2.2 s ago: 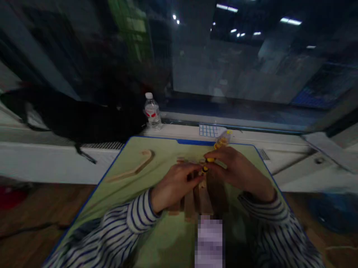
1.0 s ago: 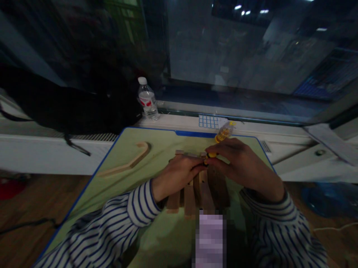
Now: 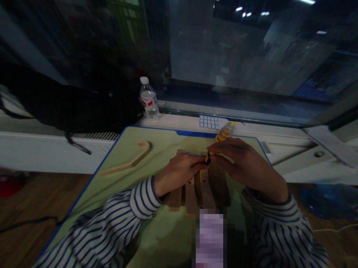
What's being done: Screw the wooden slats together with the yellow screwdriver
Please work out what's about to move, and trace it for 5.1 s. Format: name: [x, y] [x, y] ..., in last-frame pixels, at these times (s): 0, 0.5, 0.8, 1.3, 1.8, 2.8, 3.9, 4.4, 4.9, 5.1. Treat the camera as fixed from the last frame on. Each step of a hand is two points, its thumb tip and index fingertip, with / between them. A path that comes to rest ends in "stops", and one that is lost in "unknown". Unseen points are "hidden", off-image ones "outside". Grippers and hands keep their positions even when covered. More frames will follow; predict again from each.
yellow and black screwdriver: [209, 157] [210, 155] [209, 156] [213, 155] [206, 157] [209, 157] [209, 151] stops
left hand: [205, 166]/[209, 167] [203, 163]/[206, 161] [201, 166]/[207, 156] [197, 166]/[201, 157] [195, 165]/[200, 157] [196, 166]/[200, 155] [209, 162]/[208, 161] [209, 160]/[208, 165] [212, 162]/[208, 158] [211, 162]/[207, 158]
right hand: [215, 158]/[208, 152] [214, 157]/[208, 149] [213, 158]/[203, 150] [214, 156]/[213, 152] [207, 160]/[200, 151] [211, 160]/[205, 150] [217, 157]/[204, 146] [212, 156]/[205, 151] [212, 155]/[207, 147] [217, 156]/[205, 146]

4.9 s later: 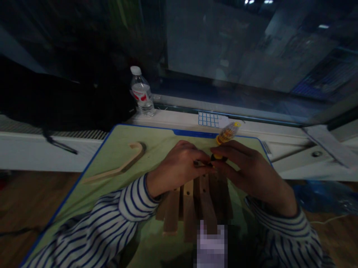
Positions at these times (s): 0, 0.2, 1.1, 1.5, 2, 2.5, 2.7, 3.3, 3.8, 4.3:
left hand: [214, 171]/[210, 165] [213, 170]/[208, 165] [211, 169]/[213, 167] [214, 173]/[210, 167] [212, 171]/[211, 168] [210, 170]/[208, 175] [209, 172]/[210, 169] [211, 171]/[210, 168] [211, 170]/[208, 173] [210, 172]/[209, 167]
right hand: [216, 165]/[210, 154] [222, 166]/[208, 154] [217, 164]/[214, 158] [217, 166]/[211, 152] [217, 164]/[207, 157] [212, 168]/[211, 163] [213, 167]/[211, 163] [219, 165]/[207, 158] [216, 166]/[213, 161] [214, 167]/[211, 160]

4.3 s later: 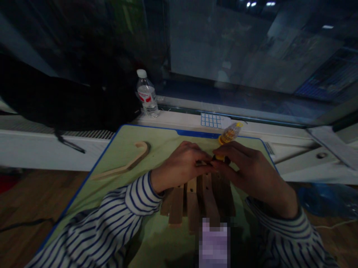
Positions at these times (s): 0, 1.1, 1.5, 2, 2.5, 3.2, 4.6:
left hand: [214, 171]/[212, 165] [213, 171]/[215, 167] [213, 172]/[211, 167] [213, 172]/[212, 164] [198, 176]/[207, 161] [197, 176]/[207, 161] [197, 173]/[209, 157]
right hand: [217, 165]/[214, 158] [218, 164]/[217, 160] [221, 167]/[211, 153] [223, 167]/[214, 158] [223, 169]/[212, 158] [221, 169]/[215, 163] [217, 170]/[208, 159]

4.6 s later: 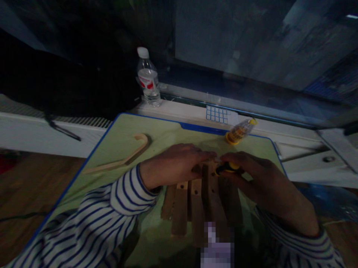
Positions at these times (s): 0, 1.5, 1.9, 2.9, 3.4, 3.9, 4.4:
left hand: [203, 174]/[218, 157] [204, 173]/[218, 158] [203, 172]/[217, 159] [203, 173]/[217, 157] [201, 181]/[216, 154] [202, 181]/[216, 155] [218, 166]/[219, 162]

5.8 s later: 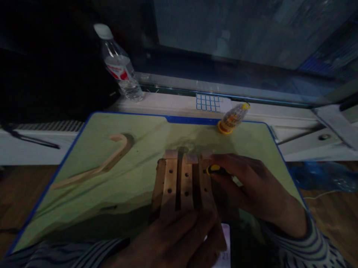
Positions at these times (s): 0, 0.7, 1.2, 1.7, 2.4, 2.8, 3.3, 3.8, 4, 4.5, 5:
right hand: [218, 179]/[209, 162] [218, 179]/[208, 162] [222, 179]/[210, 161] [219, 176]/[209, 161] [217, 177]/[208, 156] [217, 179]/[205, 166] [213, 178]/[208, 164] [214, 179]/[210, 162] [220, 178]/[213, 158] [218, 176]/[214, 160] [229, 177]/[216, 154]

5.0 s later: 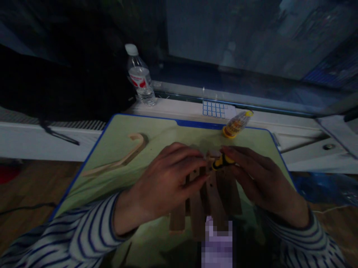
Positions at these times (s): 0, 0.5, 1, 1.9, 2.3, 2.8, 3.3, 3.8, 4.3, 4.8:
left hand: [207, 176]/[209, 166] [216, 168]/[220, 164] [218, 171]/[220, 162] [219, 168]/[223, 167] [221, 170]/[216, 165] [219, 170]/[222, 166] [220, 172]/[219, 162] [220, 170]/[219, 165] [216, 168]/[223, 166] [222, 171]/[215, 167]
right hand: [232, 172]/[222, 151] [231, 165]/[220, 152] [229, 165]/[224, 156] [225, 168]/[220, 154] [226, 168]/[220, 147] [229, 169]/[221, 156] [226, 167]/[224, 160] [230, 171]/[216, 155] [225, 167]/[219, 156] [224, 171]/[218, 152]

